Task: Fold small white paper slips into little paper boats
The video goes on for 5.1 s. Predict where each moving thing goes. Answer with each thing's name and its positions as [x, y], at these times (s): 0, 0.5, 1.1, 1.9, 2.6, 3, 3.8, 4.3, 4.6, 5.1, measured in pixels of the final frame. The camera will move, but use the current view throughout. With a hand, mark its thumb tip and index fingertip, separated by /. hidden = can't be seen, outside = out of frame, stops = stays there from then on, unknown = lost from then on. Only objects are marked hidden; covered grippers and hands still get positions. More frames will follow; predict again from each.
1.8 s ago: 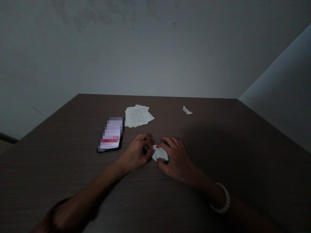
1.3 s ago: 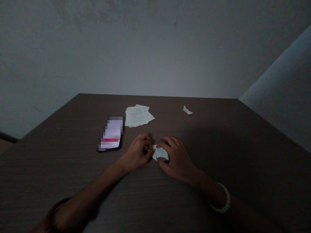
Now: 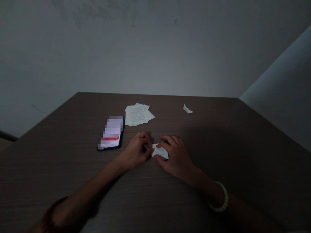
left hand: [152, 149]/[151, 151] [152, 150]/[151, 149] [150, 150]/[149, 151] [149, 150]/[150, 150] [150, 151]/[149, 150] [150, 150]/[149, 150] [151, 150]/[149, 150] [151, 155]/[150, 150] [149, 154]/[149, 149] [146, 153]/[148, 148]
right hand: [157, 155]/[157, 147] [156, 156]/[156, 149] [160, 159]/[155, 161] [159, 160]/[150, 158] [162, 163]/[156, 166] [162, 164]/[157, 167] [154, 157]/[152, 151] stops

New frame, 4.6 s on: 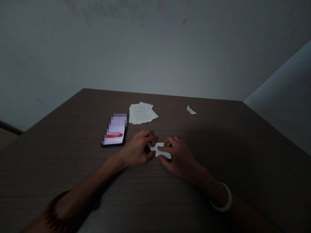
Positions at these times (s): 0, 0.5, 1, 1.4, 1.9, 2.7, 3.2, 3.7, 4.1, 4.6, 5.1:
left hand: [154, 152]/[154, 147] [151, 151]/[153, 146] [145, 146]/[150, 144] [151, 147]/[150, 144] [151, 147]/[151, 144] [151, 147]/[150, 145] [149, 149]/[156, 152] [153, 153]/[160, 156] [160, 155]/[162, 152] [159, 155]/[161, 157] [156, 157]/[159, 161]
right hand: [160, 157]/[157, 149] [161, 157]/[158, 150] [161, 158]/[159, 150] [162, 158]/[159, 151] [162, 161]/[152, 154] [169, 164]/[164, 166] [170, 159]/[162, 155] [173, 154]/[166, 153] [169, 154]/[165, 156] [169, 153]/[166, 153] [166, 150]/[168, 150]

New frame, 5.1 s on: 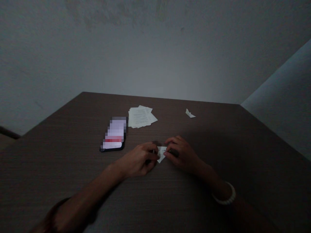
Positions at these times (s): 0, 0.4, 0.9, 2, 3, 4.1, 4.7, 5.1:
right hand: [166, 154]/[167, 154] [165, 152]/[168, 152] [165, 150]/[167, 151] [164, 156]/[166, 154] [163, 152]/[164, 152] [165, 150]/[162, 144] stops

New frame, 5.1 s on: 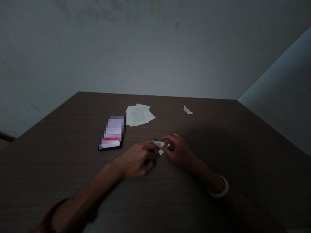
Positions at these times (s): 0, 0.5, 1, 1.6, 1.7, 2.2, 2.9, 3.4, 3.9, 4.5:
left hand: [154, 161]/[158, 164] [153, 160]/[160, 165] [153, 160]/[163, 160] [153, 161]/[161, 162] [153, 161]/[161, 161] [154, 162]/[163, 161] [153, 161]/[160, 161] [154, 161]/[160, 163] stops
right hand: [163, 148]/[161, 141] [163, 147]/[163, 142] [163, 147]/[163, 143] [163, 148]/[162, 143] [164, 147]/[162, 143] [164, 147]/[163, 144] [165, 151]/[164, 148] [164, 152]/[165, 149] [165, 150]/[165, 148] [169, 146]/[169, 145]

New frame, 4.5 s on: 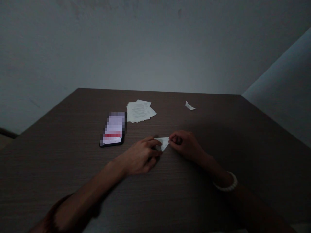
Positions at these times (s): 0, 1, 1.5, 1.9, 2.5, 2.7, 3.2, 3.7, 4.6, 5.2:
left hand: [156, 159]/[161, 160] [157, 158]/[161, 161] [157, 157]/[161, 161] [157, 158]/[161, 162] [158, 148]/[162, 140] [159, 149]/[160, 138] [157, 147]/[161, 138] [156, 147]/[160, 139] [158, 146]/[161, 147] [156, 150]/[158, 153]
right hand: [171, 142]/[170, 141] [171, 143]/[171, 139] [167, 147]/[167, 140] [171, 142]/[171, 138] [165, 148]/[165, 139] [165, 147]/[165, 140] [165, 147]/[162, 137] [165, 148]/[162, 138] [163, 145]/[163, 145] [165, 147]/[162, 149]

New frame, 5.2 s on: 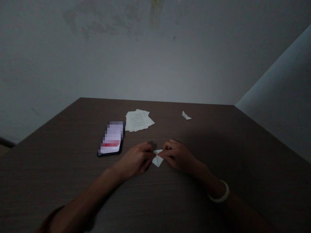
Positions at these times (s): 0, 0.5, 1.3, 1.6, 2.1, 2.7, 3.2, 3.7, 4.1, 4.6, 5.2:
left hand: [152, 158]/[155, 162] [152, 161]/[158, 160] [153, 161]/[157, 161] [154, 161]/[156, 161] [153, 161]/[156, 161] [154, 165]/[158, 160] [156, 166]/[160, 157] [156, 166]/[164, 153] [154, 165]/[159, 159] stops
right hand: [162, 156]/[159, 158] [163, 159]/[158, 158] [160, 153]/[161, 154] [161, 153]/[162, 154] [166, 152]/[167, 153] [169, 148]/[167, 149] [164, 150]/[163, 150] [164, 150]/[163, 150] [165, 150]/[164, 150] [163, 151]/[164, 147] [163, 153]/[162, 154]

